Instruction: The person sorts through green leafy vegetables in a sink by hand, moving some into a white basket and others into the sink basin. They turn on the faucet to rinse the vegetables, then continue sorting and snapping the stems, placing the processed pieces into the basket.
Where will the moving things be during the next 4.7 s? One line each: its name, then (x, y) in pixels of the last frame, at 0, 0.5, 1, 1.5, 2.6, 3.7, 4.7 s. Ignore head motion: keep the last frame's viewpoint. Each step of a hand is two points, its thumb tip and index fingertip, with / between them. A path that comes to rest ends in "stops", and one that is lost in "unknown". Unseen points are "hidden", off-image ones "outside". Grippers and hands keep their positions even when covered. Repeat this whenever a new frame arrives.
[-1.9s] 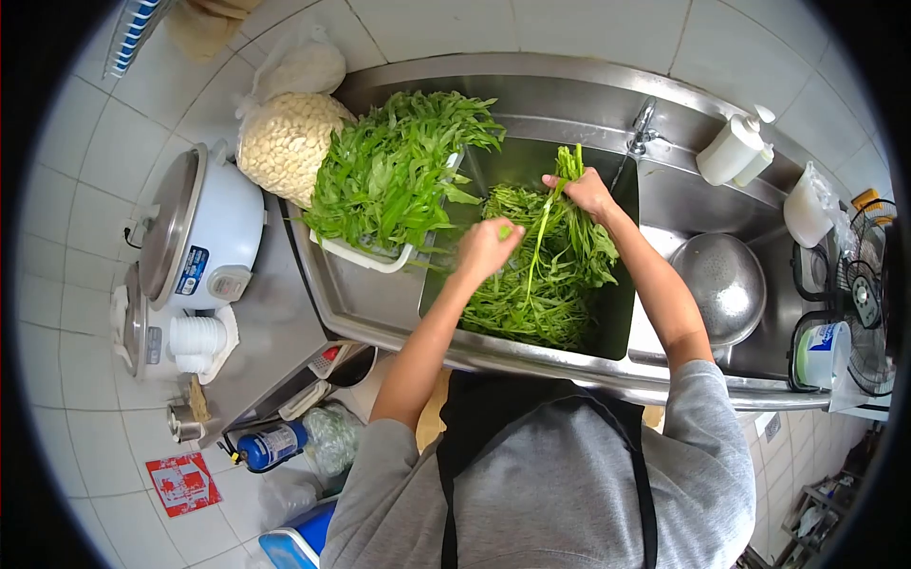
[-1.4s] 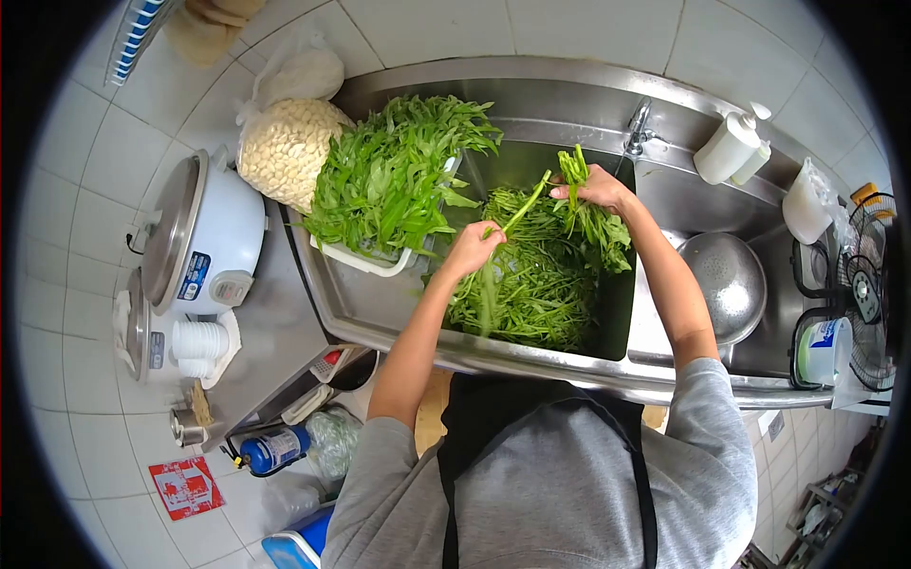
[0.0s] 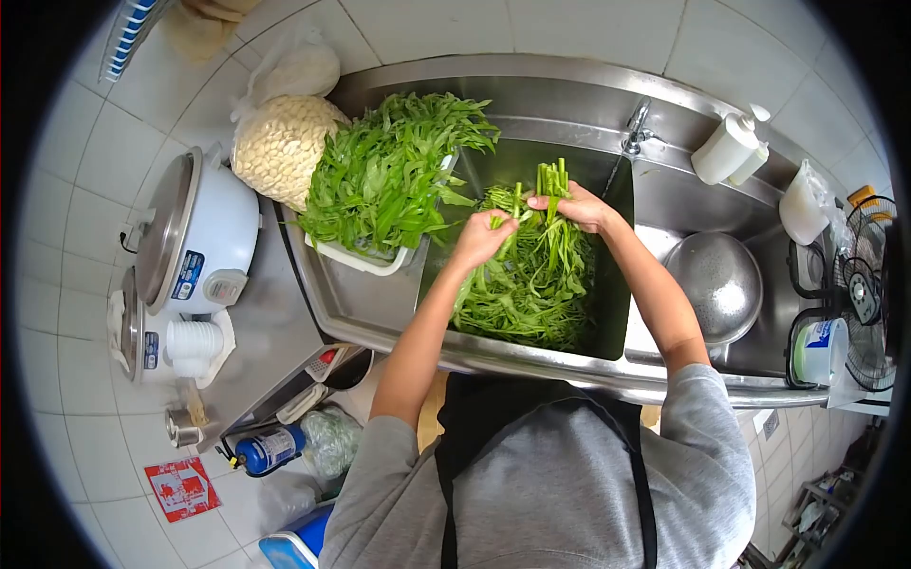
bunch of leafy green stems: (559, 220) (584, 222) (566, 224) (579, 221) (602, 218) (558, 246) (543, 246)
left hand: (518, 220)/(512, 226) (473, 254)/(460, 253) (539, 237)/(533, 236) (508, 241)/(509, 247) (456, 209)/(470, 216) (514, 251)/(512, 249) (522, 255)/(515, 251)
right hand: (532, 197)/(533, 196) (567, 183)/(568, 183) (543, 192)/(540, 190) (554, 188)/(547, 179) (571, 179)/(573, 179) (532, 224)/(527, 223) (522, 210)/(525, 200)

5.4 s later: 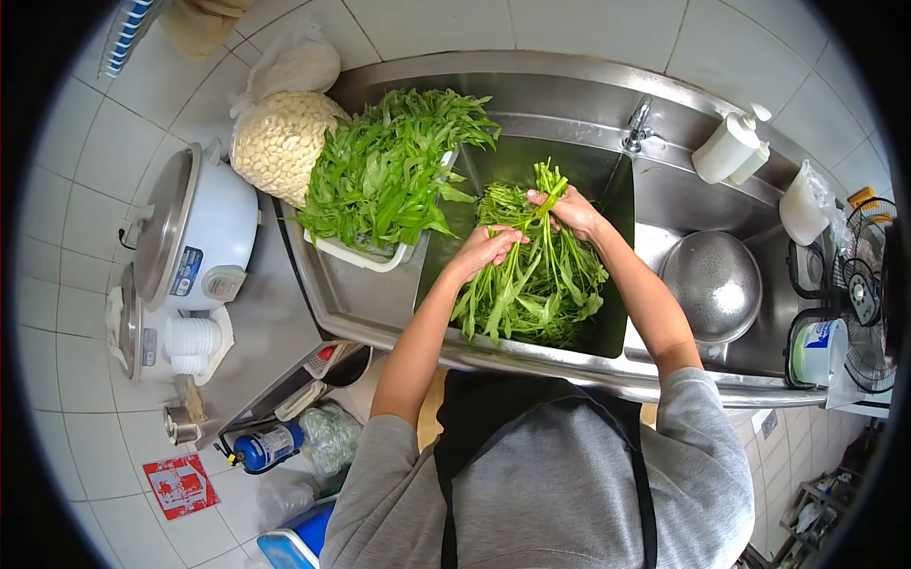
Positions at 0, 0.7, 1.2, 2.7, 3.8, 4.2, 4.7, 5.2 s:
bunch of leafy green stems: (548, 235) (532, 235) (571, 230) (573, 233) (569, 228) (573, 226) (563, 228) (565, 230)
left hand: (521, 230)/(523, 241) (484, 211)/(491, 221) (522, 231)/(512, 227) (475, 208)/(484, 215) (546, 262)/(531, 252) (520, 252)/(516, 250) (524, 230)/(531, 239) (491, 208)/(494, 219)
right hand: (527, 191)/(539, 202) (511, 194)/(516, 206) (546, 179)/(549, 195) (554, 188)/(547, 189) (560, 179)/(557, 191) (544, 186)/(551, 196) (530, 193)/(538, 198) (530, 193)/(534, 202)

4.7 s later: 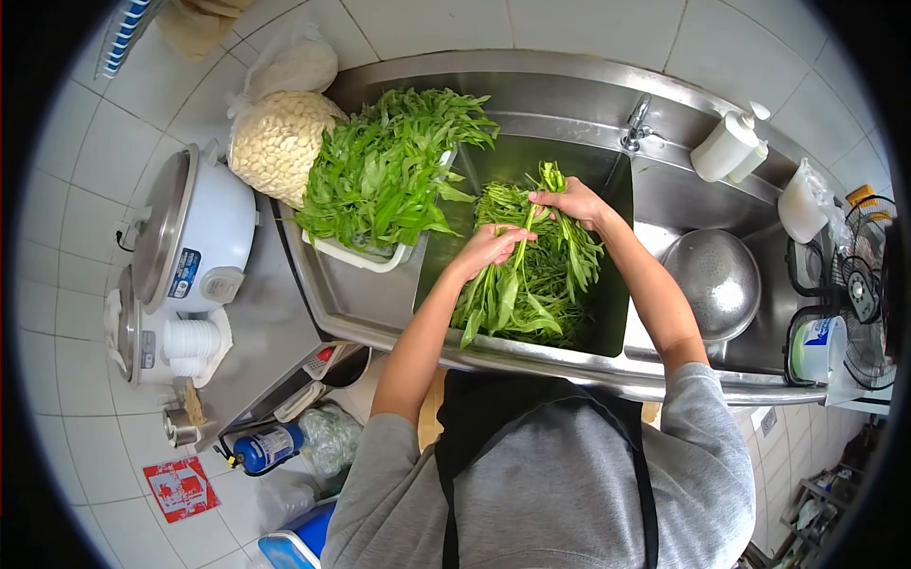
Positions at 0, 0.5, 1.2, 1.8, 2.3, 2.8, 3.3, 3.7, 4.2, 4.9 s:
left hand: (524, 230)/(531, 239) (491, 208)/(493, 219) (509, 237)/(507, 228) (521, 238)/(519, 231) (517, 227)/(521, 230) (507, 220)/(512, 226) (530, 227)/(520, 227) (522, 230)/(518, 229) (482, 213)/(487, 221) (495, 232)/(489, 233)
right hand: (529, 192)/(538, 197) (529, 192)/(534, 202) (554, 183)/(549, 191) (531, 190)/(532, 207) (525, 196)/(536, 203) (522, 195)/(531, 200) (534, 180)/(537, 192) (535, 185)/(553, 202) (526, 186)/(547, 206) (541, 198)/(543, 207)

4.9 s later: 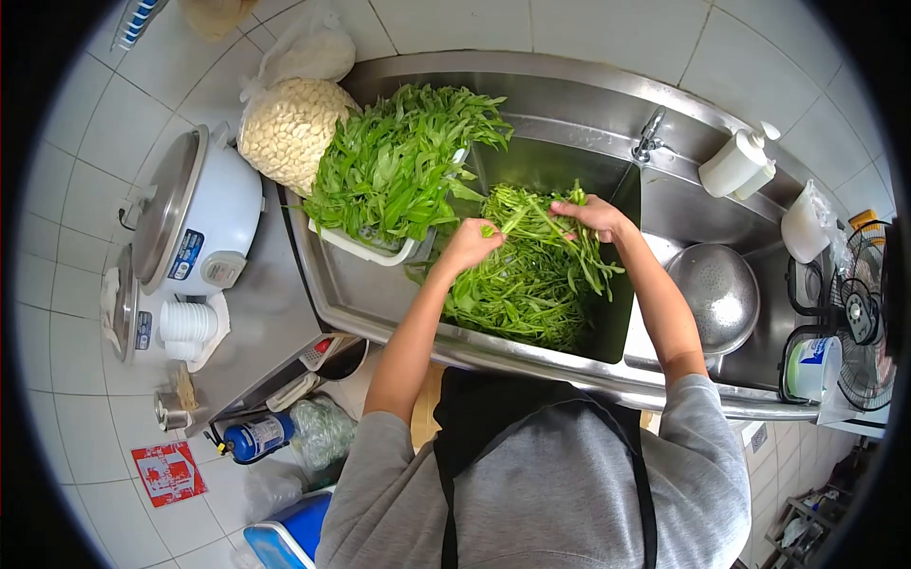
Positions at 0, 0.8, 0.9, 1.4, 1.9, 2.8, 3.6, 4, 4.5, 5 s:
bunch of leafy green stems: (584, 235) (515, 234) (512, 231) (580, 244) (556, 239) (588, 251) (569, 274) (643, 258) (622, 242) (611, 222)
left hand: (505, 233)/(499, 233) (501, 233)/(496, 233) (499, 229)/(494, 230) (486, 219)/(477, 221) (542, 245)/(532, 244) (523, 219)/(521, 235) (525, 224)/(513, 230) (529, 225)/(522, 221) (589, 254)/(583, 244) (584, 221)/(574, 217)
right hand: (553, 202)/(553, 211) (499, 246)/(509, 227) (498, 245)/(505, 232) (554, 231)/(560, 226) (540, 221)/(548, 224) (603, 239)/(599, 248) (567, 279)/(574, 288) (658, 224)/(629, 240) (633, 200)/(613, 214) (593, 213)/(589, 198)

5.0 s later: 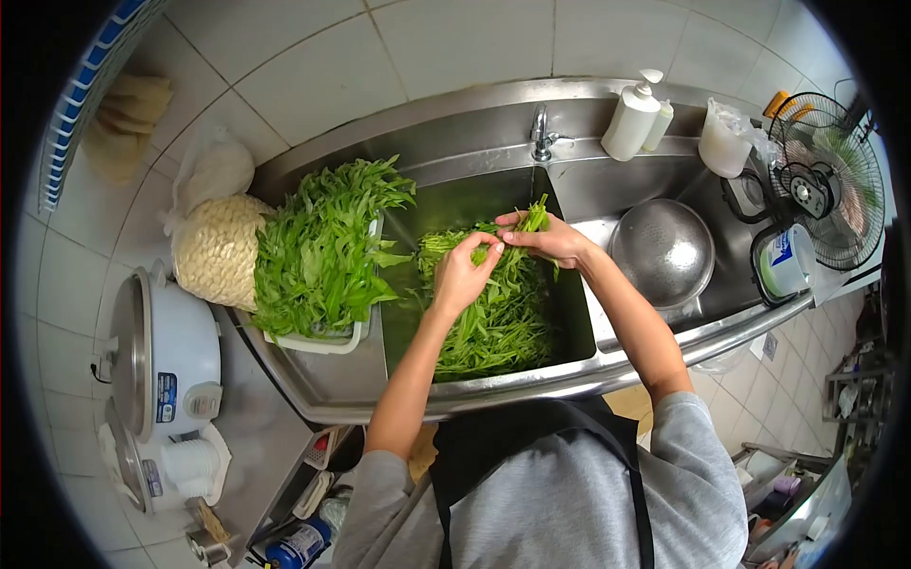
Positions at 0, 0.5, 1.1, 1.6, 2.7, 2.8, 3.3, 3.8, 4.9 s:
bunch of leafy green stems: (527, 235) (514, 243) (535, 238) (553, 256) (560, 263) (559, 269) (589, 252) (548, 259) (542, 258)
left hand: (500, 246)/(491, 245) (496, 249)/(491, 250) (493, 250)/(492, 254) (530, 246)/(524, 250) (536, 271)/(530, 270) (537, 273)/(530, 268) (504, 268)/(497, 269) (523, 255)/(519, 254) (529, 275)/(521, 272)
right hand: (506, 234)/(499, 221) (495, 228)/(502, 223) (519, 222)/(521, 228) (550, 243)/(562, 251) (555, 263)/(557, 274) (554, 260)/(554, 269) (595, 223)/(581, 231) (543, 232)/(536, 240) (529, 224)/(530, 236)

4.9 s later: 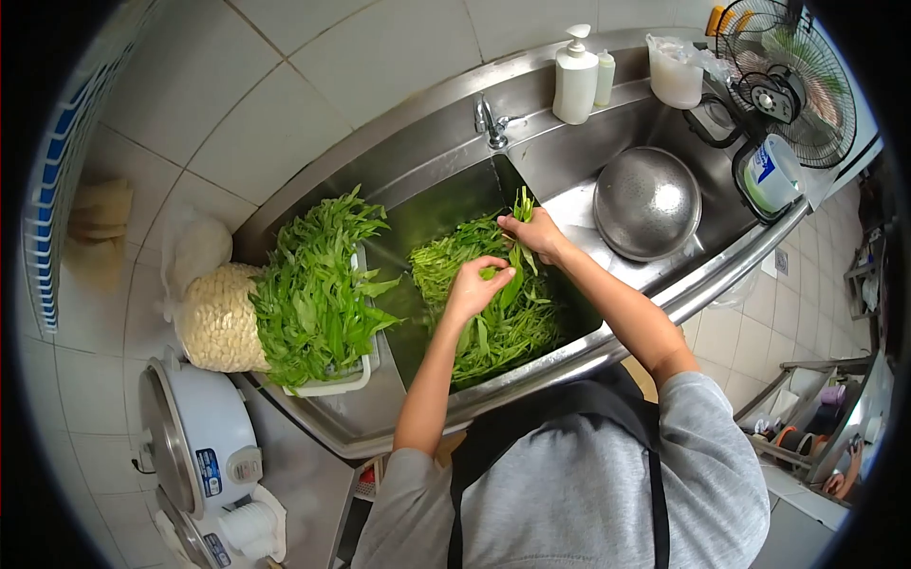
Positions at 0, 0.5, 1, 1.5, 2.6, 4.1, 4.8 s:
bunch of leafy green stems: (521, 245) (525, 243) (531, 244) (528, 248) (550, 225) (530, 236) (417, 282)
left hand: (511, 265)/(503, 264) (483, 249)/(483, 255) (519, 260)/(515, 258) (513, 256)/(515, 262) (482, 240)/(487, 250) (447, 238)/(454, 249) (409, 238)/(402, 245)
right hand: (499, 215)/(504, 227) (504, 216)/(518, 222) (512, 216)/(529, 223) (504, 220)/(522, 225) (536, 195)/(547, 210) (528, 197)/(534, 218) (494, 280)/(510, 287)

